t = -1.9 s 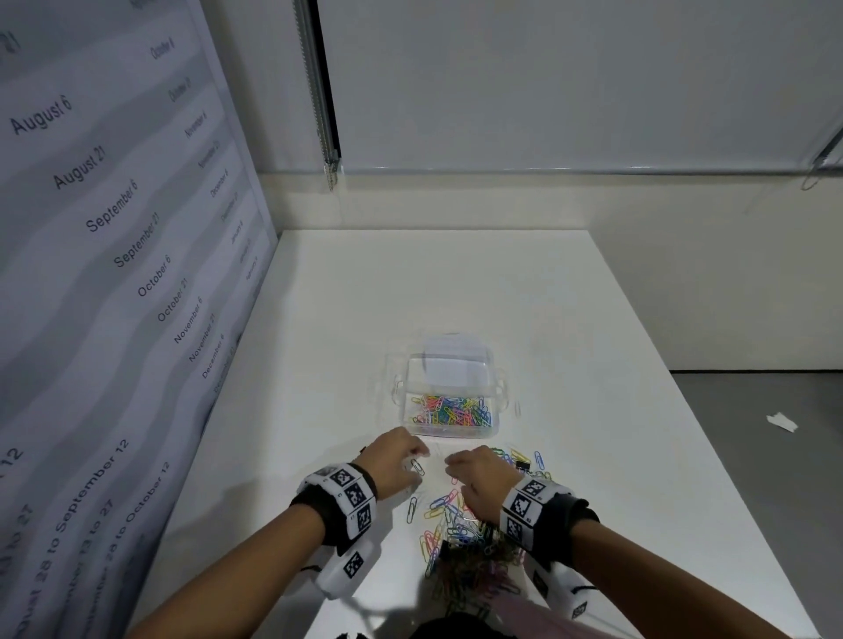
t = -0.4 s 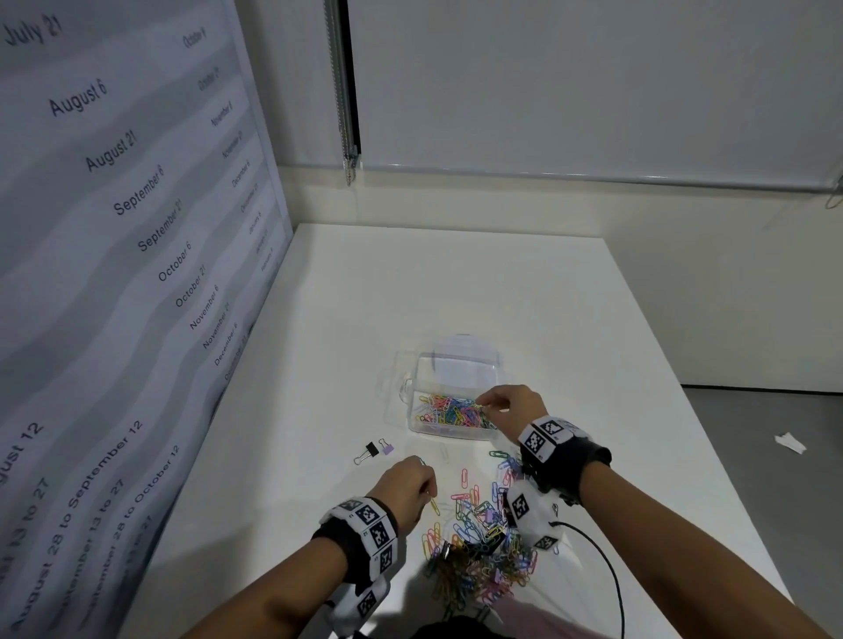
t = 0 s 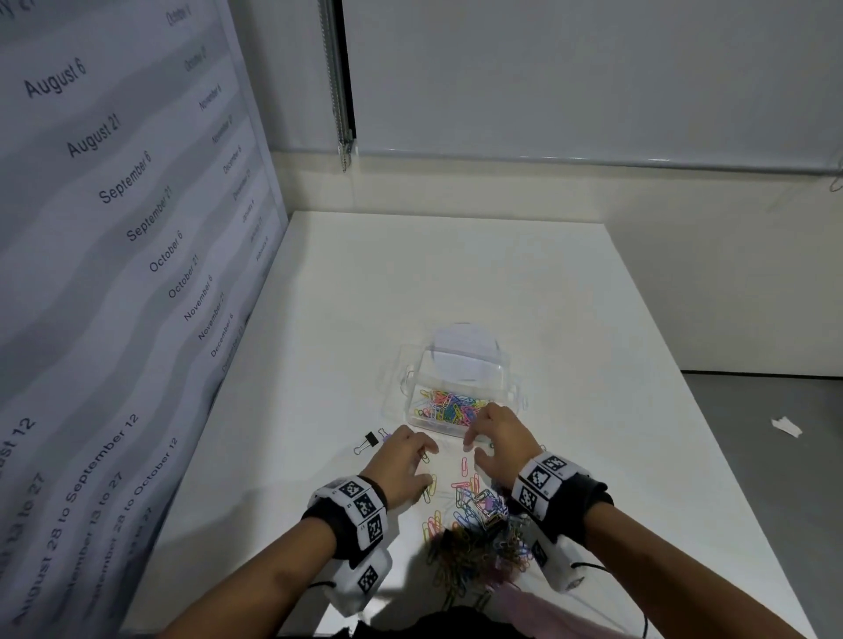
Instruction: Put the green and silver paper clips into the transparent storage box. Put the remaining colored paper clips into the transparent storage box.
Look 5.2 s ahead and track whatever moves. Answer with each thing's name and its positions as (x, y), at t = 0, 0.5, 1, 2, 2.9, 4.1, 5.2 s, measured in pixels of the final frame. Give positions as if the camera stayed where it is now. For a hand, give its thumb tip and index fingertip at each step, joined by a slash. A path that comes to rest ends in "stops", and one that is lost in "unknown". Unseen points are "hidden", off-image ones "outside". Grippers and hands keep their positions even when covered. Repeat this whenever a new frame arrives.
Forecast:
left hand: (432, 472)/(437, 443) (450, 507)/(452, 471) (450, 540)/(452, 519) (456, 529)/(455, 503) (447, 486)/(449, 490) (451, 559)/(450, 477) (441, 404)/(453, 405)
right hand: (480, 455)/(468, 451) (490, 521)/(490, 502) (488, 502)/(488, 486) (497, 508)/(499, 487) (511, 479)/(518, 484) (499, 491)/(504, 501) (484, 440)/(470, 444)

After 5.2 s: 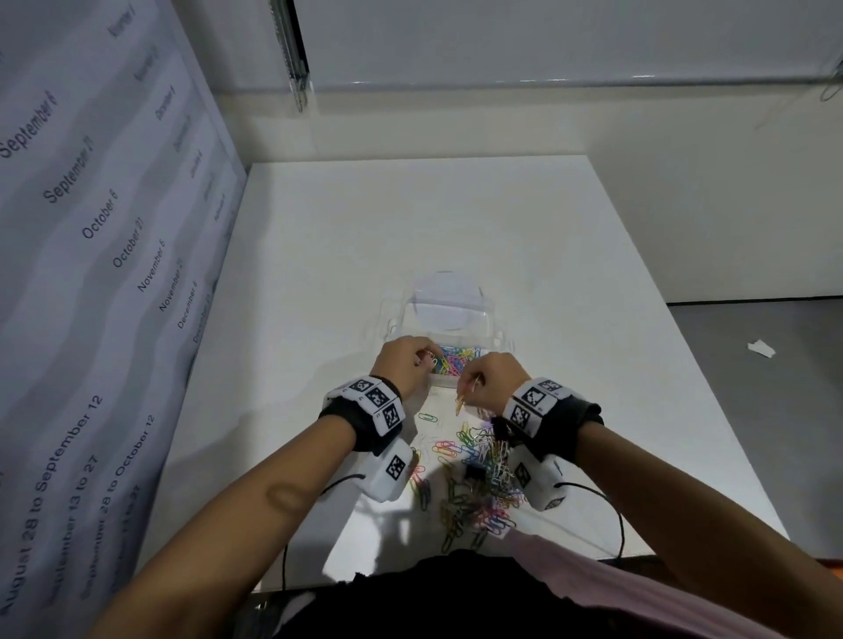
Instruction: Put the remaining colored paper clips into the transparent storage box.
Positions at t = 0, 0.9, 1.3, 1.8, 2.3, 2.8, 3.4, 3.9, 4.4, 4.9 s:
bunch of colored paper clips: hidden hidden hidden hidden hidden (429, 442) (427, 378) (418, 354) hidden hidden
pink and white paper clips: hidden hidden hidden hidden hidden (464, 388) (464, 384) (469, 362) hidden hidden
left hand: (426, 356)/(440, 357) (432, 425)/(441, 394) (426, 438)/(441, 419) (431, 454)/(432, 421) (435, 468)/(432, 428) (421, 436)/(426, 434) (430, 380)/(432, 378) (409, 350)/(424, 349) (395, 426)/(391, 405) (375, 400)/(382, 402)
right hand: (472, 388)/(459, 393) (471, 418)/(460, 397) (461, 428)/(446, 422) (459, 444)/(429, 422) (446, 464)/(443, 437) (463, 386)/(456, 388) (483, 384)/(457, 386) (479, 371)/(458, 369) (449, 473)/(428, 422) (441, 463)/(427, 422)

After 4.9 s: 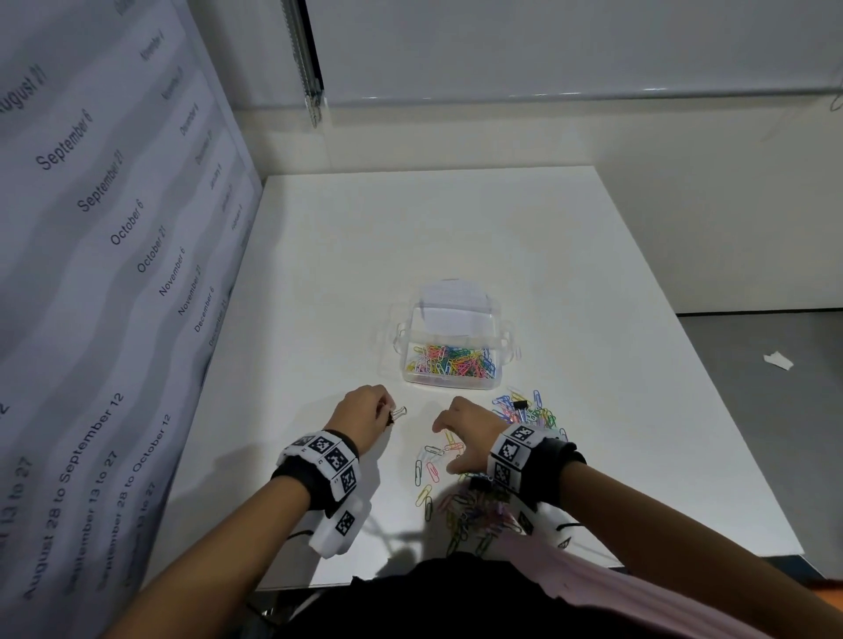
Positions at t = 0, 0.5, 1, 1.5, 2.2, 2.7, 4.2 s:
small black binder clip: (394, 418) (384, 418) (369, 413) stops
left hand: (383, 403)/(390, 406) (396, 432)/(392, 409) (434, 488)/(424, 441) (430, 438)/(425, 437) (420, 355)/(426, 356) (422, 364)/(433, 358) (440, 450)/(440, 439)
right hand: (447, 466)/(433, 426) (445, 454)/(430, 435) (446, 476)/(436, 451) (469, 402)/(458, 408) (484, 441)/(467, 427) (495, 430)/(480, 413) (482, 421)/(469, 429)

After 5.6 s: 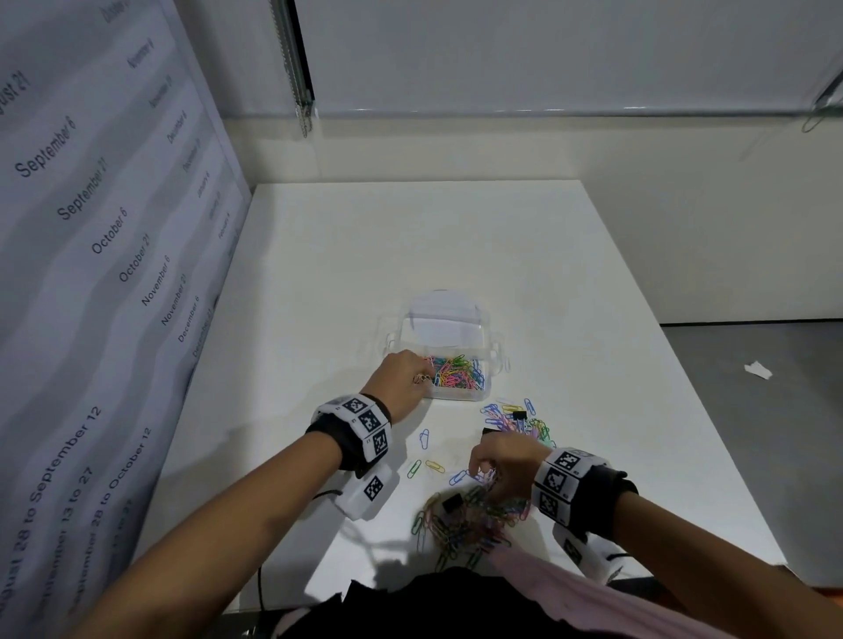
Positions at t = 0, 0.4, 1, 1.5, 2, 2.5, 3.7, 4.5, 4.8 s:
black binder clip: (452, 503) (452, 497) (453, 488) (450, 485) (403, 450) hidden (380, 439) stops
purple binder clip: hidden hidden hidden hidden (412, 484) (412, 484) (382, 474) hidden hidden
left hand: (427, 379)/(433, 372) (453, 506)/(457, 477) (453, 494)/(462, 477) (461, 490)/(456, 470) (406, 462)/(407, 447) (415, 463)/(410, 441) (384, 477)/(392, 467) (438, 504)/(437, 451) (446, 476)/(446, 450)
right hand: (485, 492)/(470, 469) (477, 480)/(469, 474) (495, 461)/(481, 451) (477, 473)/(477, 461) (471, 399)/(470, 398) (481, 435)/(466, 431) (447, 461)/(429, 439) (467, 496)/(453, 449) (466, 473)/(457, 456)

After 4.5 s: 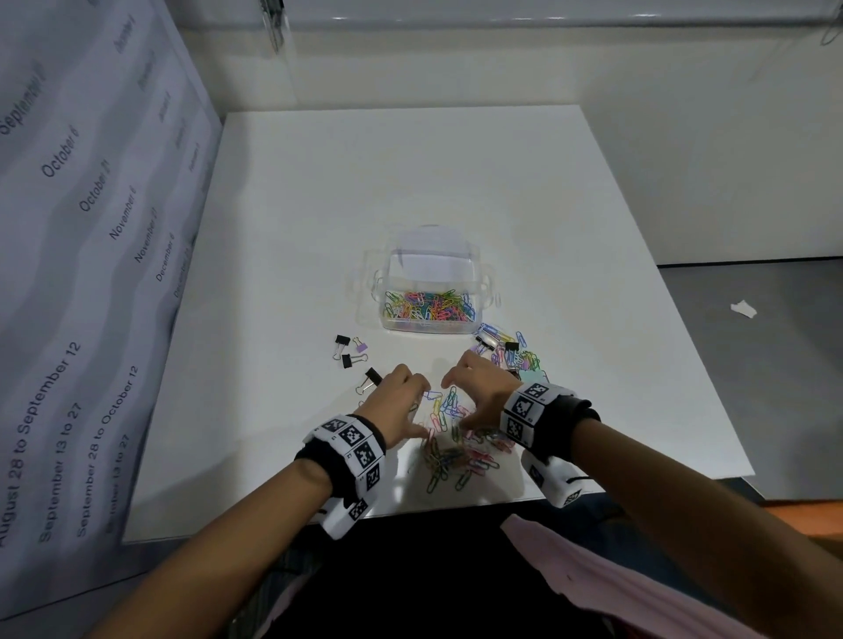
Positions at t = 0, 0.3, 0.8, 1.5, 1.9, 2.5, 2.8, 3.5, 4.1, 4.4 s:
bunch of pink and purple paper clips: hidden hidden (469, 353) (447, 329) (488, 361) hidden hidden hidden hidden hidden
left hand: (430, 431)/(428, 383) (437, 406)/(437, 382) (422, 394)/(428, 385) (419, 401)/(424, 392) (426, 351)/(440, 357) (429, 419)/(439, 380) (432, 422)/(437, 385) (417, 393)/(426, 391) (420, 330)/(426, 331) (424, 360)/(432, 350)
right hand: (458, 424)/(444, 382) (457, 402)/(448, 387) (470, 347)/(464, 346) (460, 341)/(442, 342) (499, 355)/(481, 349) (481, 403)/(466, 384) (474, 402)/(472, 404) (469, 328)/(458, 327) (445, 416)/(436, 395) (470, 391)/(454, 398)

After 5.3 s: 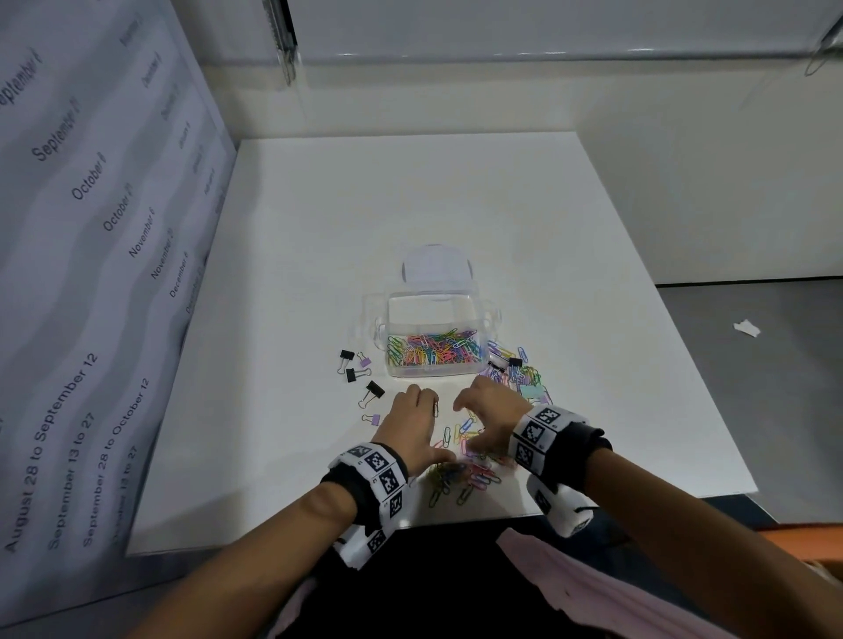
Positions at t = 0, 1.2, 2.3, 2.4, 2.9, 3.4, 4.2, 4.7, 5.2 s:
green paper clip: hidden hidden (469, 412) (469, 404) (452, 329) hidden hidden hidden hidden
yellow paper clip: hidden hidden hidden hidden hidden hidden (472, 432) (463, 387) (456, 342)
left hand: (457, 454)/(436, 401) (411, 419)/(419, 416) (436, 447)/(435, 400) (442, 456)/(428, 403) (431, 433)/(438, 417) (422, 445)/(444, 412) (440, 435)/(437, 429) (430, 433)/(430, 424) (429, 425)/(433, 422)
right hand: (467, 446)/(456, 406) (458, 342)/(450, 333) (483, 412)/(474, 412) (480, 404)/(474, 402) (471, 323)/(453, 328) (486, 417)/(470, 420) (475, 437)/(469, 431) (484, 416)/(484, 414) (467, 342)/(463, 335)

